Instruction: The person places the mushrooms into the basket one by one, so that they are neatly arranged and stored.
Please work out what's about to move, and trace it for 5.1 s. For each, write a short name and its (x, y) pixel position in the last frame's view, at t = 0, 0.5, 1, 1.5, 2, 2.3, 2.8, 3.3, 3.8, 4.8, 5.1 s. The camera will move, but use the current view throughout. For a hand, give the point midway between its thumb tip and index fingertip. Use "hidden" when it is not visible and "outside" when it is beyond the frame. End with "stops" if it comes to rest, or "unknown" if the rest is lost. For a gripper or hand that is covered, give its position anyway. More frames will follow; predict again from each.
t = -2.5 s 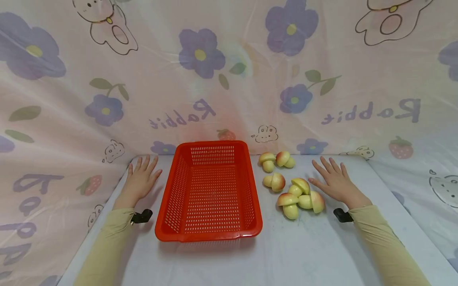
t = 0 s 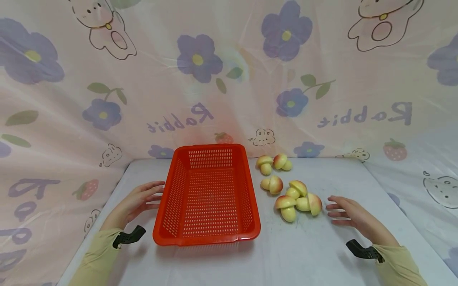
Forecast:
right hand: (334, 200) (327, 202) (325, 202) (320, 202) (320, 202) (319, 203) (317, 203) (318, 203) (319, 201) (324, 197) (325, 196)

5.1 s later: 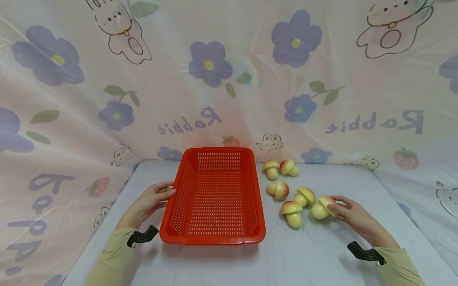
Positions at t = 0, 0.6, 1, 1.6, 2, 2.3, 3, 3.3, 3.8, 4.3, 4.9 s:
yellow toy mushroom with reddish cap: (324, 207) (320, 197) (303, 183) (278, 174) (261, 170) (249, 167) (224, 166) (214, 166) (206, 170) (204, 175) (202, 178)
left hand: (176, 187) (177, 185) (178, 185) (178, 178) stops
right hand: (332, 202) (327, 190) (310, 176) (285, 168) (266, 164) (253, 160) (225, 160) (216, 159) (207, 166) (204, 171) (203, 175)

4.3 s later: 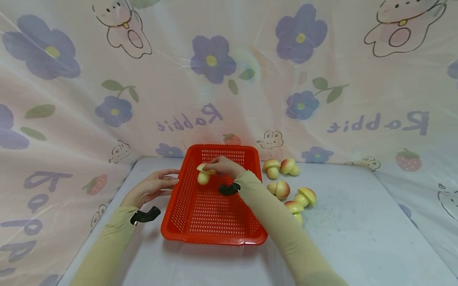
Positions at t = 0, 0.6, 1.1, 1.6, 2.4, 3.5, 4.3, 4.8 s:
yellow toy mushroom with reddish cap: (205, 173) (203, 177) (205, 180) (206, 181) (203, 182) stops
right hand: (205, 170) (203, 174) (205, 177) (207, 177) (207, 180) (210, 173) (218, 159) (224, 155)

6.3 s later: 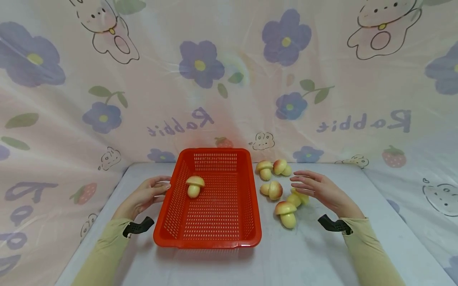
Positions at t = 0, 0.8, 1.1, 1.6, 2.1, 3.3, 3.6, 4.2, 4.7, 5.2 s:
right hand: (300, 177) (323, 189) (321, 193) (319, 192) (314, 192) (307, 192) stops

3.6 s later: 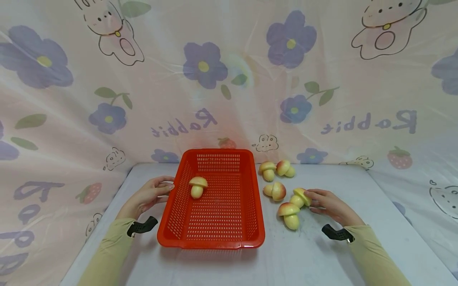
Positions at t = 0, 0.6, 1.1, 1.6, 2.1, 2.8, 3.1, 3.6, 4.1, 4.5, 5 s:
yellow toy mushroom with reddish cap: (301, 198) (300, 198) (301, 198) (303, 197) (303, 196) (307, 195) (309, 195) (309, 192) (306, 188) (300, 185) (294, 180)
right hand: (309, 194) (308, 195) (309, 195) (309, 192) (309, 191) (314, 190) (316, 189) (317, 185) (313, 181) (309, 177) (301, 172)

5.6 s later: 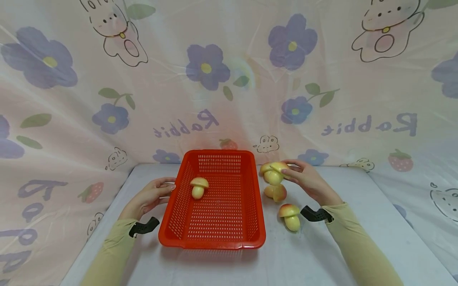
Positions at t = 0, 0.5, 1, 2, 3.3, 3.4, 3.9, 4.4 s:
yellow toy mushroom with reddish cap: (276, 173) (256, 172) (241, 170) (220, 170) (218, 182) (218, 184) (218, 186) (217, 189)
right hand: (284, 167) (260, 165) (245, 164) (224, 164) (218, 177) (217, 179) (217, 182) (217, 184)

